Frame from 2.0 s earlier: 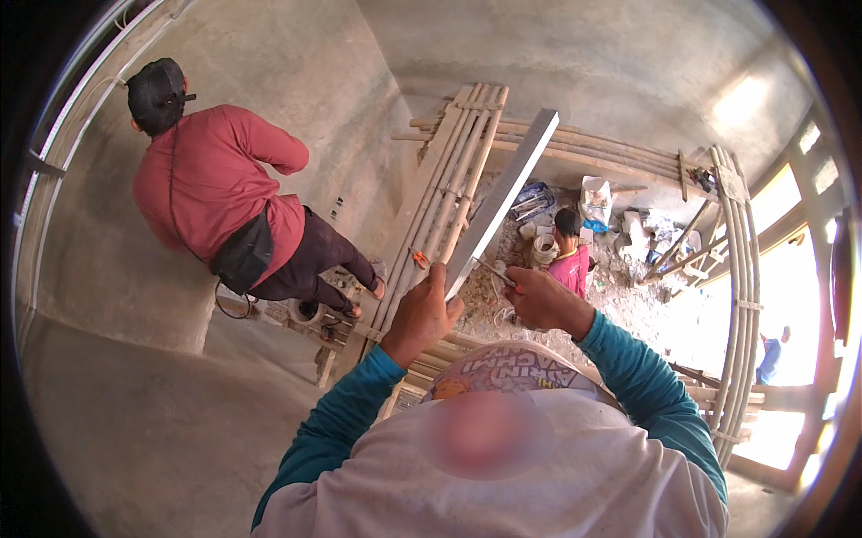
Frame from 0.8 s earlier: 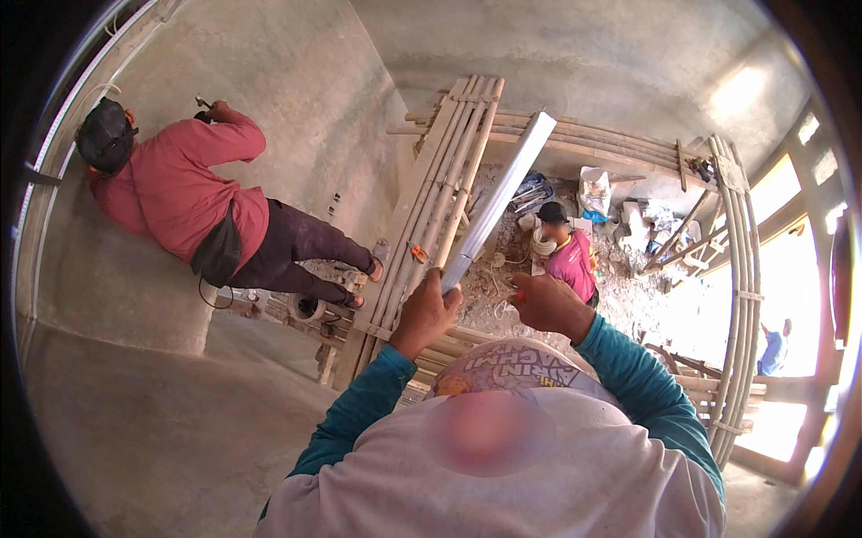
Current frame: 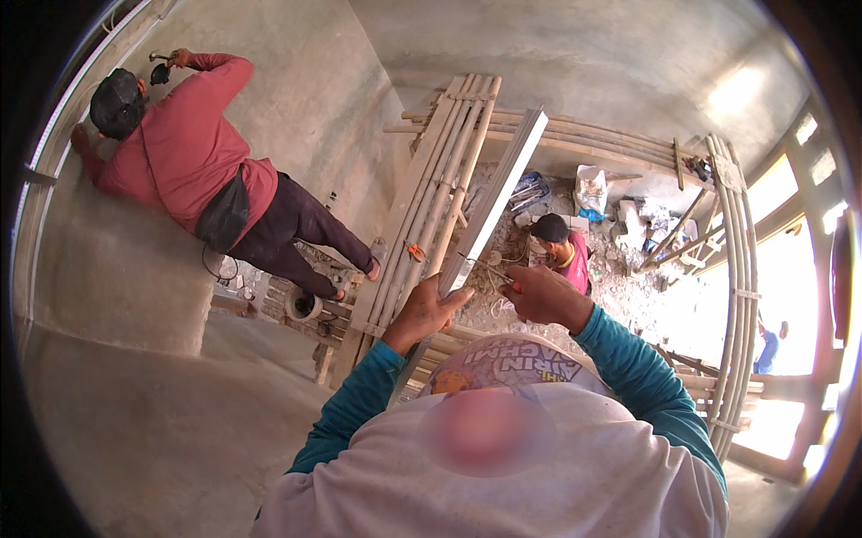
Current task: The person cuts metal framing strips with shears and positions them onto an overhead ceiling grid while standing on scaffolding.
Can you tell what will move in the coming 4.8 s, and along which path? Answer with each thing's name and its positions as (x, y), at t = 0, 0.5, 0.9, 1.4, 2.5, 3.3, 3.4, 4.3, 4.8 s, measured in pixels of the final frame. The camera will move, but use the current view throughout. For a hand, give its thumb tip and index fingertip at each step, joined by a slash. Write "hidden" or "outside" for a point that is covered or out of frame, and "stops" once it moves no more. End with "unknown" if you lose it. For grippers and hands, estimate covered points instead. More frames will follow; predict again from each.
red-handled metal shears: (502, 278) (493, 279) (495, 287) (492, 287) (494, 286) (496, 293) (502, 300) (496, 297) (495, 300)
long metal framing strip: (465, 256) (464, 258) (466, 267) (456, 267) (457, 275) (463, 281) (459, 283) (459, 288) (459, 292)
left hand: (471, 292)/(460, 295) (467, 296)/(453, 289) (467, 299)/(454, 288) (463, 305)/(453, 314) (466, 311)/(459, 314) (463, 312)/(461, 323) (463, 307)/(456, 316) (474, 319)/(463, 329) (475, 323)/(466, 319)
right hand: (507, 292)/(513, 286) (503, 294)/(509, 289) (501, 297)/(511, 293) (494, 297)/(505, 294) (505, 303)/(510, 292) (500, 316)/(513, 304) (505, 317)/(514, 305) (503, 312)/(506, 300) (501, 312)/(496, 292)

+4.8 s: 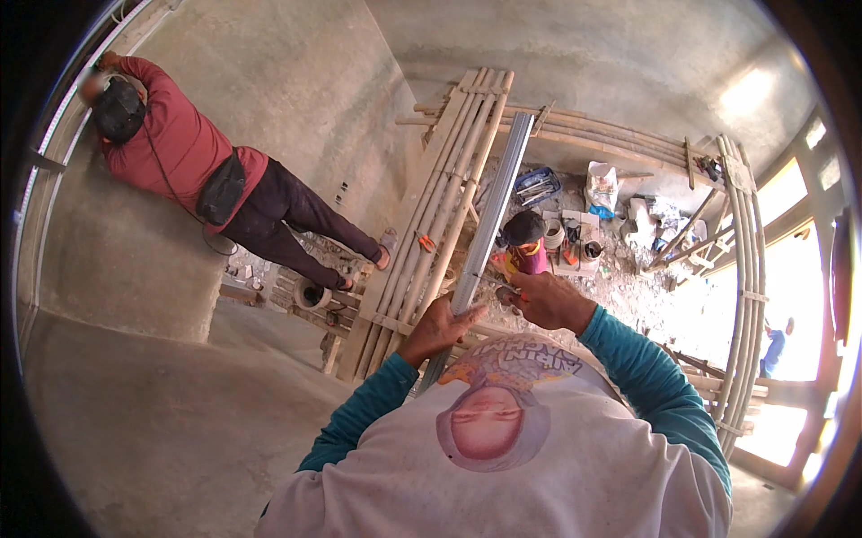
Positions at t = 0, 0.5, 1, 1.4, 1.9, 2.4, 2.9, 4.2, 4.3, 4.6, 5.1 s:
red-handled metal shears: (506, 288) (506, 293) (556, 234) (543, 225) (520, 286) (515, 285) (514, 310) (577, 283) hidden hidden hidden
long metal framing strip: (470, 278) (470, 277) (492, 283) (501, 284) (478, 287) (486, 297) (462, 343) (479, 303) (482, 302) (490, 300) (505, 295)
left hand: (486, 310)/(476, 307) (477, 316)/(471, 323) (466, 296)/(485, 312) (494, 318)/(497, 314) (484, 316)/(486, 312) (493, 325)/(493, 318) (439, 244)/(492, 293) (507, 239)/(520, 238) (519, 227)/(530, 228) (524, 226)/(533, 228) (525, 241)/(529, 244)
right hand: (512, 300)/(508, 279) (513, 305)/(514, 293) (530, 241)/(532, 244) (525, 208)/(525, 227) (523, 312)/(518, 288) (514, 305)/(513, 286) (512, 333)/(512, 319) (563, 292)/(548, 268) (514, 344)/(495, 314) (506, 334)/(491, 315) (496, 309)/(495, 294)

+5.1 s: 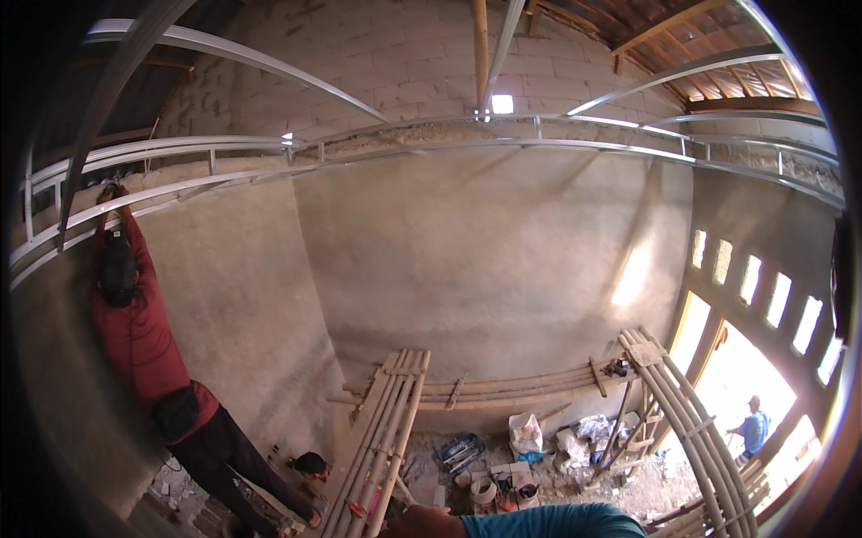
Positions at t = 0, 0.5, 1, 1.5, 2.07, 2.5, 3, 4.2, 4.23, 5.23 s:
long metal framing strip: outside (432, 533) (455, 456) (431, 331) (459, 341) (438, 347) (375, 373) (369, 419) (368, 420) (362, 440)
short metal framing strip: hidden (348, 415) (389, 437) (425, 422) (466, 403) (466, 399) (413, 431) (361, 430) (361, 431) (356, 453)
left hand: (434, 498)/(439, 500) (368, 445)/(362, 439) (409, 474)/(402, 466) (444, 411)/(437, 400) (428, 407)/(421, 395) (437, 435)/(426, 421) (436, 458)/(420, 443) (402, 442)/(395, 439) (403, 442)/(395, 440) (395, 458)/(388, 458)
right hand: outside/(404, 533) (479, 515)/(475, 507) (512, 512)/(514, 510) (504, 475)/(506, 474) (489, 472)/(491, 473) (463, 455)/(465, 458) (451, 470)/(452, 476) (468, 516)/(476, 518) stops

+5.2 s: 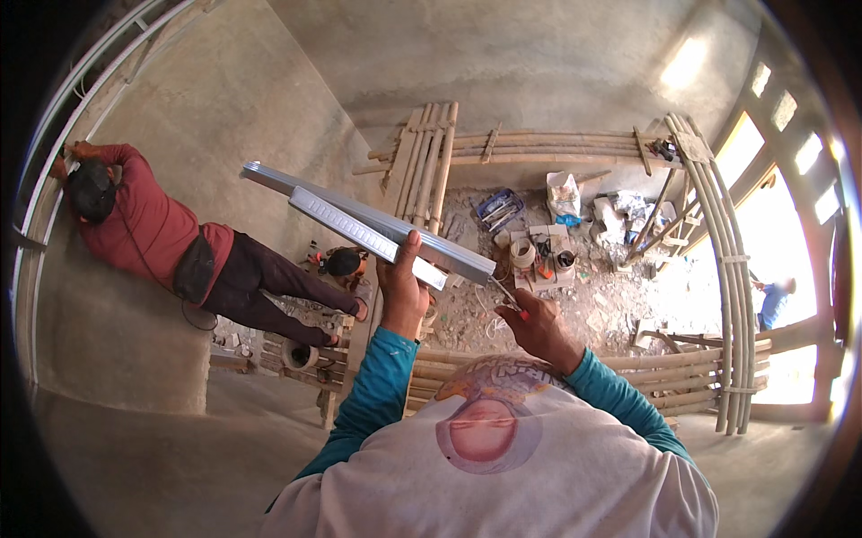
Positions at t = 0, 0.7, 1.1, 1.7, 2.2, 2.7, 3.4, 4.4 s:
red-handled metal shears: (512, 300) (511, 301) (511, 301) (505, 316) (499, 319) (498, 318) (534, 291) (514, 297)
long metal framing strip: (370, 218) (369, 222) (361, 216) (381, 194) (383, 197) (386, 198) (384, 212) (382, 217)
short metal framing strip: (366, 237) (369, 240) (370, 239) (381, 217) (379, 223) (385, 224) (388, 232) (385, 239)
left hand: (414, 235)/(407, 235) (418, 240)/(408, 237) (425, 243)/(413, 236) (421, 241)/(413, 217) (418, 243)/(420, 227) (421, 246)/(418, 224) (427, 247)/(420, 228) (431, 252)/(415, 226)
right hand: (500, 310)/(514, 306) (501, 313)/(516, 310) (501, 321)/(517, 317) (503, 340)/(509, 328) (501, 343)/(508, 332) (498, 342)/(508, 332) (528, 311)/(535, 319) (509, 310)/(522, 322)

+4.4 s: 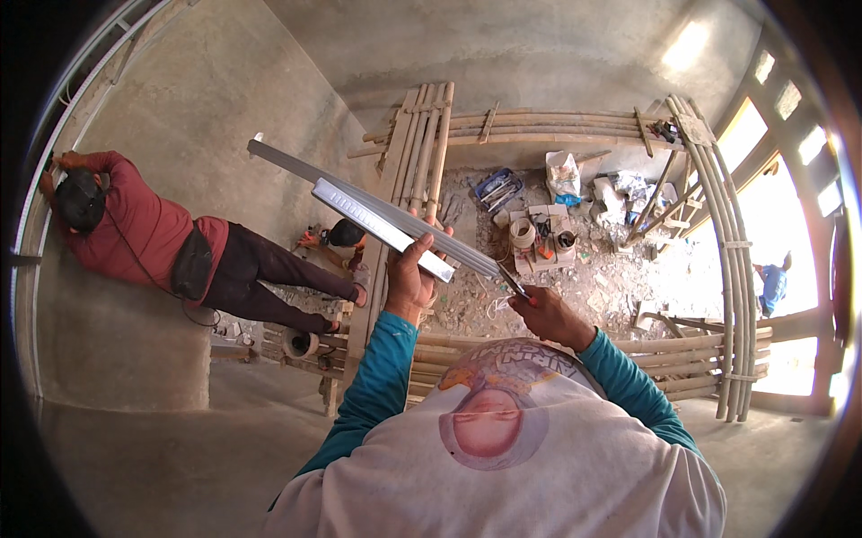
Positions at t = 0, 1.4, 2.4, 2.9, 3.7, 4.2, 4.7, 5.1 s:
red-handled metal shears: (516, 285) (512, 285) (509, 289) (502, 291) (500, 301) (498, 302) (520, 285) (513, 272)
long metal framing strip: (377, 204) (375, 208) (371, 216) (378, 217) (384, 184) (386, 180) (360, 195) (374, 200)
left hand: (429, 240)/(412, 212) (427, 238)/(411, 220) (421, 244)/(407, 225) (431, 236)/(423, 232) (433, 239)/(425, 210) (435, 239)/(428, 212) (424, 239)/(407, 213) (427, 231)/(422, 228)
right hand: (512, 298)/(524, 310) (508, 294)/(518, 313) (498, 312)/(516, 312) (495, 318)/(510, 312) (502, 323)/(510, 316) (500, 329)/(513, 319) (513, 312)/(521, 299) (520, 291)/(519, 268)

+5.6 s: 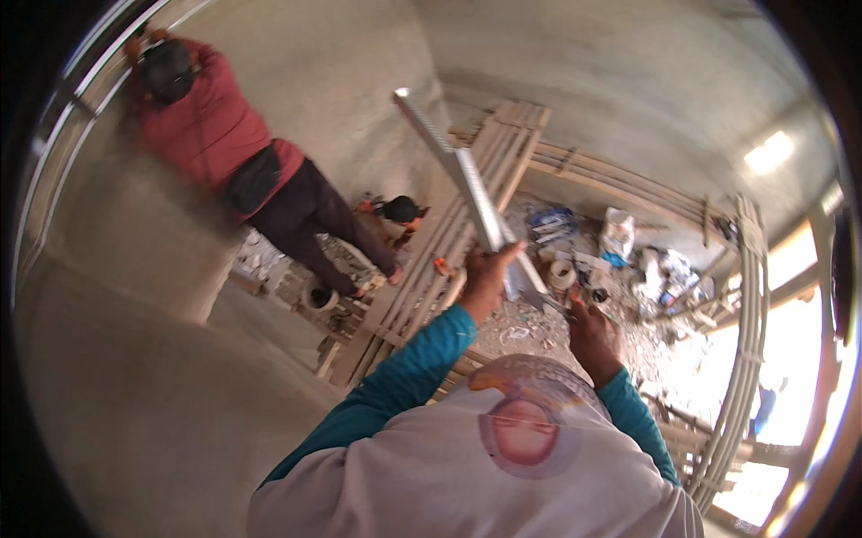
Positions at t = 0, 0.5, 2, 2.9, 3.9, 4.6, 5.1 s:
red-handled metal shears: (559, 308) (604, 338) (562, 341) (585, 323) (580, 307) stops
long metal framing strip: (469, 192) (491, 146) (509, 223) (523, 205) (512, 147) stops
short metal framing strip: (482, 215) (495, 240) (481, 299) (494, 273) (504, 176) (505, 187) (505, 186)
left hand: (521, 245)/(514, 244) (506, 268)/(498, 255) (483, 332)/(474, 313) (501, 309)/(487, 277) (544, 201)/(537, 192) (547, 209)/(540, 192) (545, 210)/(540, 194)
right hand: (573, 320)/(573, 314) (600, 321)/(599, 326) (557, 368)/(562, 363) (574, 336)/(576, 330) (569, 329)/(572, 321) (575, 321)/(575, 326) (573, 317)/(573, 326)

